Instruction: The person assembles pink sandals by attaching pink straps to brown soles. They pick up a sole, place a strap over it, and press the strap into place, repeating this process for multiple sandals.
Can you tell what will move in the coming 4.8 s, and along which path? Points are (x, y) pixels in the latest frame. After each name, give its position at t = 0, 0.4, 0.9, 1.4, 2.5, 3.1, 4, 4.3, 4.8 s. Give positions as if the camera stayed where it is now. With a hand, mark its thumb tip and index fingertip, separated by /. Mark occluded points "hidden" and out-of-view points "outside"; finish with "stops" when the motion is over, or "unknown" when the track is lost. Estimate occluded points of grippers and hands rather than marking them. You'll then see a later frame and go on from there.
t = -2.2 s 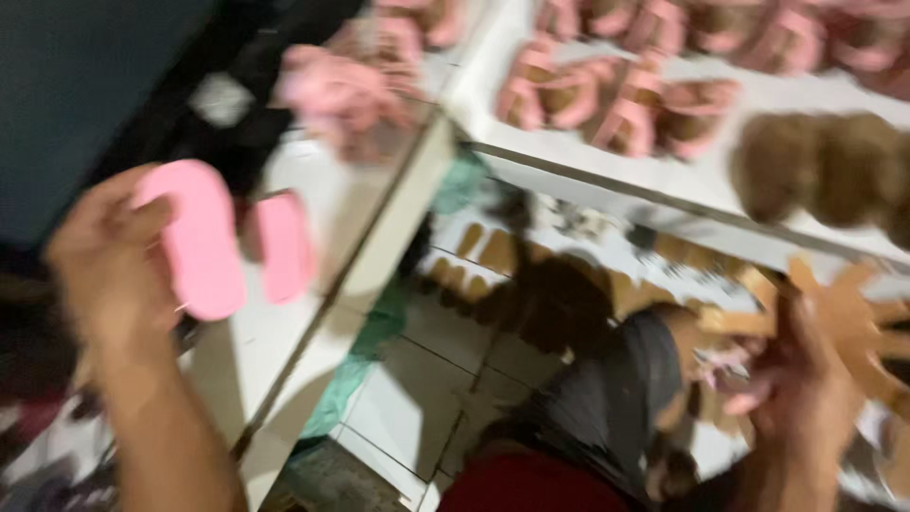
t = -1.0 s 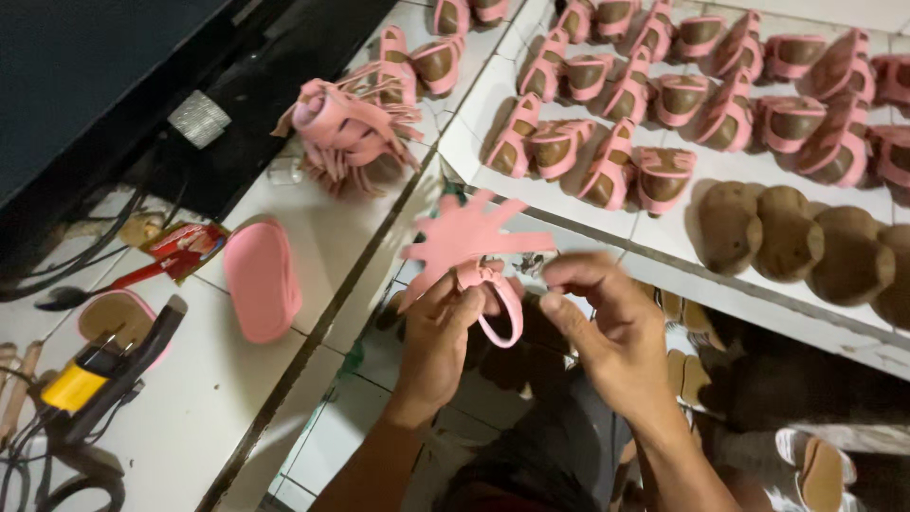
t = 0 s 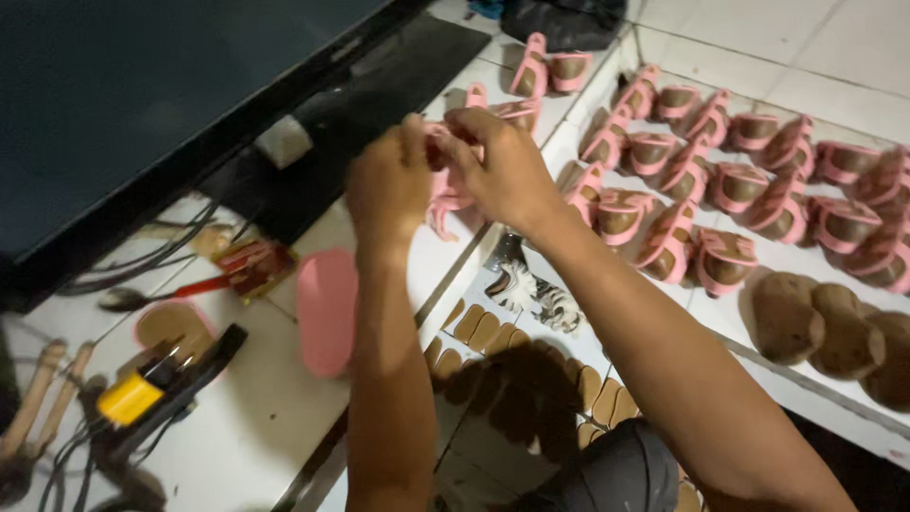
pink strappy sandal upper: (444, 164) (412, 187) stops
pink strappy sandal upper: (727, 253) (727, 253) (700, 255) (645, 371) (654, 414) (661, 422) (650, 452) (657, 486) (646, 482)
wooden shoe last: (722, 270) (710, 271) (694, 273) (680, 436) (650, 428) (653, 433) (637, 462) (650, 498) (628, 490)
pink insole with tan underside: hidden hidden hidden hidden (787, 457) (825, 496) outside outside outside
left hand: (414, 123)/(419, 147) (421, 127)/(394, 118) (663, 334)/(672, 315) (719, 408)/(734, 368) (800, 497)/(773, 405) (827, 507)/(801, 415) outside/(805, 459) outside/(823, 493) outside/(820, 496)
right hand: (446, 137)/(450, 121) (620, 181)/(618, 164) (709, 277)/(758, 248) (797, 456)/(744, 439) outside/(776, 510) outside outside outside outside

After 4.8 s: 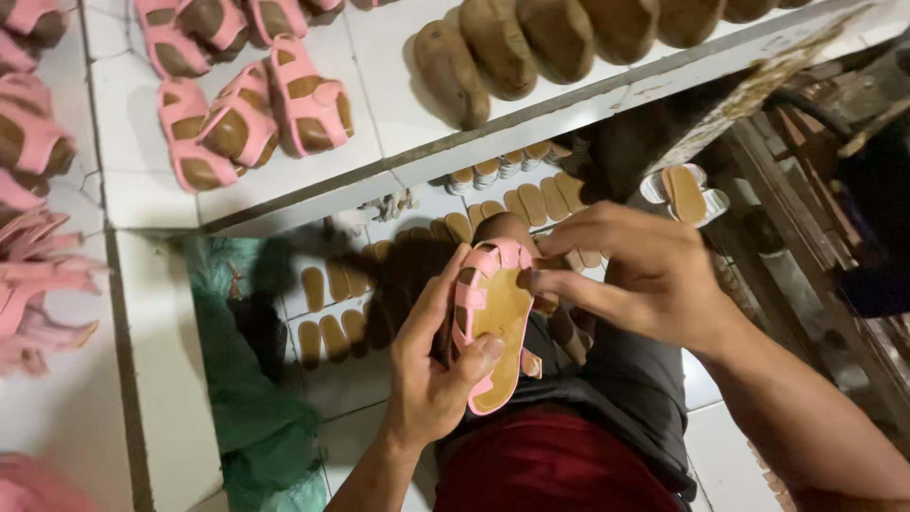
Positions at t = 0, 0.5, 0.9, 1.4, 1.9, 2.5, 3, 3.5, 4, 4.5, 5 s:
pink strappy sandal upper: (471, 292) (505, 326) (492, 296) (440, 289) (472, 200) (416, 244) (457, 229) (365, 271) (318, 295) (403, 340) (493, 340)
wooden shoe last: (462, 313) (494, 348) (481, 320) (472, 276) (465, 239) (468, 287) (425, 282) (432, 300) (386, 108) (392, 98) (392, 98)
pink insole with tan underside: (500, 327) (526, 364) (509, 340) (472, 335) (442, 256) (407, 240) (380, 228) (382, 245) (385, 261) (388, 276) (429, 315)
left hand: (496, 337)/(460, 249) (514, 374)/(490, 280) (508, 347)/(485, 258) (461, 350)/(442, 262) (483, 281)/(430, 217) (421, 257)/(430, 222) (395, 267)/(397, 226) (350, 281)/(337, 235) (318, 287)/(297, 272) (395, 297)/(390, 265) (443, 293)/(450, 281)
right hand: (552, 286)/(550, 247) (550, 252)/(550, 246) (545, 296)/(541, 268) (597, 234)/(587, 223) (508, 311)/(516, 247) (464, 334)/(485, 255) (511, 251)/(487, 230) (442, 324)/(455, 270) (389, 139)/(428, 141) (401, 326)/(385, 214) (472, 304)/(461, 296)

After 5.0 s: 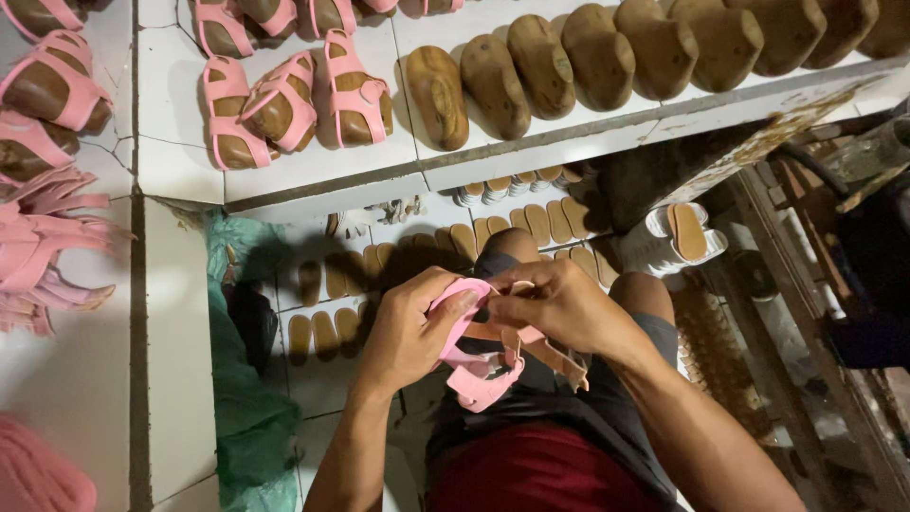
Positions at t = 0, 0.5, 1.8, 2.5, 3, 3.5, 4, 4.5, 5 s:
pink strappy sandal upper: (515, 348) (527, 353) (459, 324) (441, 263) (495, 270) (461, 395) (466, 323) (494, 307) (469, 296)
pink insole with tan underside: (455, 316) (456, 349) (350, 341) (205, 402) (286, 326) (371, 349) (329, 419) (451, 401) (445, 379)
left hand: (472, 295)/(479, 284) (474, 330)/(475, 315) (336, 336)/(359, 322) (166, 421)/(189, 379) (287, 334)/(277, 313) (354, 337)/(368, 343) (341, 350)/(372, 347) (494, 340)/(496, 317) (452, 298)/(470, 304)
right hand: (496, 310)/(484, 301) (516, 314)/(502, 303) (481, 335)/(478, 323) (485, 253)/(474, 259) (524, 232)/(507, 249) (429, 342)/(412, 322) (456, 284)/(442, 241) (509, 297)/(479, 258) (532, 293)/(520, 259)

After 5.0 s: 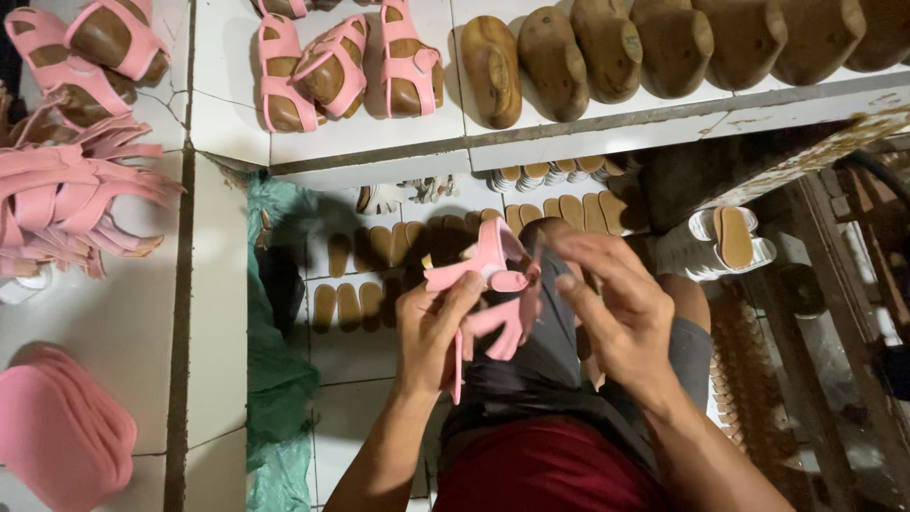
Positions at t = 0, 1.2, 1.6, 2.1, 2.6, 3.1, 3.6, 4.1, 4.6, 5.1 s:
pink strappy sandal upper: (491, 282) (553, 313) (551, 316) (537, 294) (489, 230) (471, 255) (259, 226) outside outside outside
pink insole with tan underside: (458, 364) (485, 380) (482, 391) (485, 395) (447, 377) (429, 386) (314, 383) (291, 375) (229, 278) (206, 284)
left hand: (473, 282)/(491, 290) (529, 286)/(534, 286) (536, 299)/(543, 301) (544, 326)/(545, 305) (464, 293)/(472, 267) (471, 315)/(501, 307) (194, 343)/(228, 314) (160, 340)/(199, 305) (24, 238)/outside outside
right hand: (560, 284)/(550, 247) (573, 316)/(596, 250) (562, 319)/(581, 250) (558, 330)/(558, 290) (565, 352)/(522, 313) (506, 319)/(499, 289) (231, 282)/(205, 262) outside outside outside

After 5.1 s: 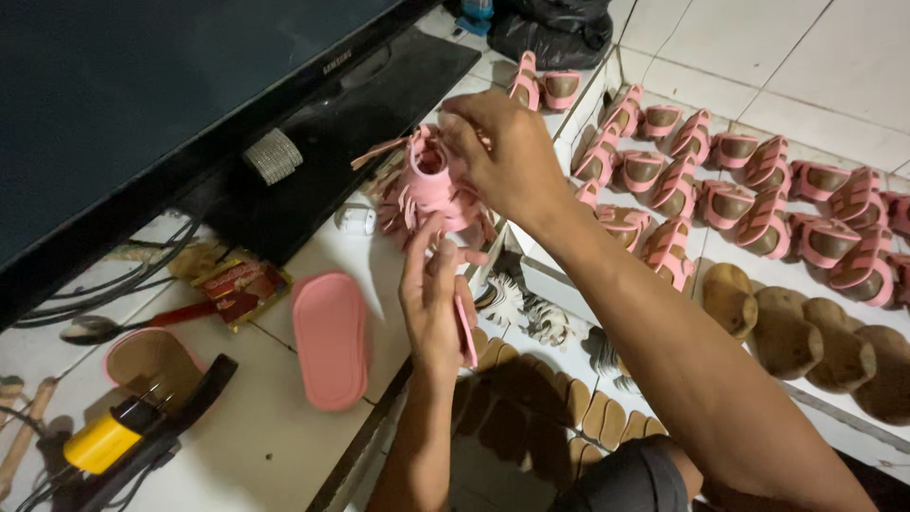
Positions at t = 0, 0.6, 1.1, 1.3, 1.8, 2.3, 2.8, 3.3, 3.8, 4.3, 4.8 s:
pink strappy sandal upper: (438, 185) (434, 206) stops
pink insole with tan underside: (465, 324) (481, 357) (326, 337) (327, 350) stops
pink sandal on a wooden last: (668, 253) (668, 253) (668, 253) (668, 253) (672, 255) (695, 318) (635, 500) outside (658, 474) (647, 500) (658, 511)
left hand: (446, 248)/(447, 218) (438, 353)/(422, 303) (375, 385)/(344, 339) (387, 404)/(363, 361) (647, 488)/(654, 462) (661, 430)/(685, 445) (697, 450)/(745, 462) (760, 505)/(786, 507) (768, 501)/(742, 433) outside/(744, 453) outside/(756, 456)
right hand: (449, 116)/(447, 104) (522, 379)/(512, 368) (390, 415)/(399, 350) (501, 425)/(511, 358) (670, 285)/(731, 262) (771, 389)/(780, 362) outside/(776, 510) outside outside outside outside

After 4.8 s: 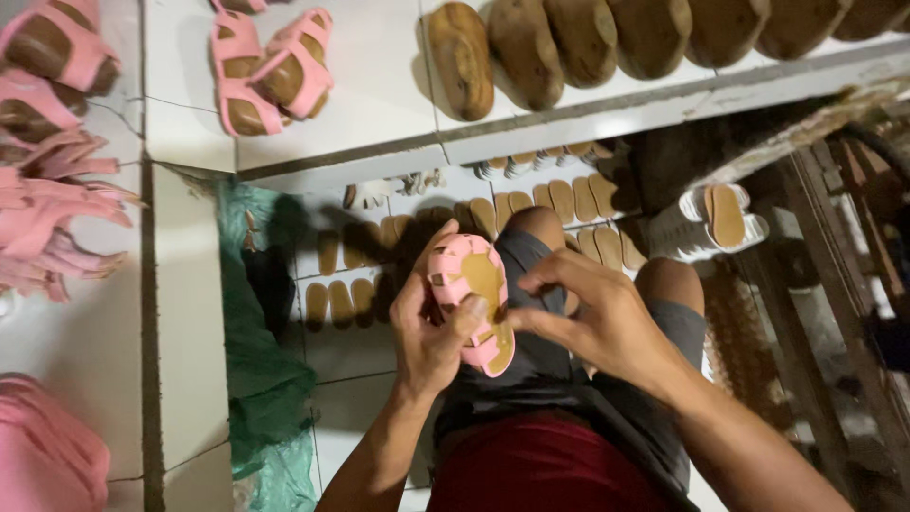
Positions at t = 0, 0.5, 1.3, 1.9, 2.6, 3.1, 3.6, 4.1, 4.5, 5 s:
pink sandal on a wooden last: (472, 302) (477, 319) (468, 355) (500, 340) (502, 364) (492, 380) (520, 373) (491, 409) (518, 424) (500, 439)
left hand: (476, 299)/(450, 229) (500, 326)/(465, 250) (446, 328)/(492, 265) (520, 355)/(503, 274) (514, 362)/(506, 291) (473, 358)/(520, 297) (535, 361)/(537, 299) (490, 385)/(558, 366) (537, 392)/(552, 387) (525, 422)/(569, 399)
right hand: (526, 320)/(532, 284) (502, 331)/(520, 321) (530, 349)/(545, 372) (538, 330)/(542, 312) (537, 337)/(532, 309) (560, 298)/(543, 296) (561, 342)/(565, 310) (576, 347)/(556, 344) (570, 382)/(558, 364) (566, 391)/(575, 385)

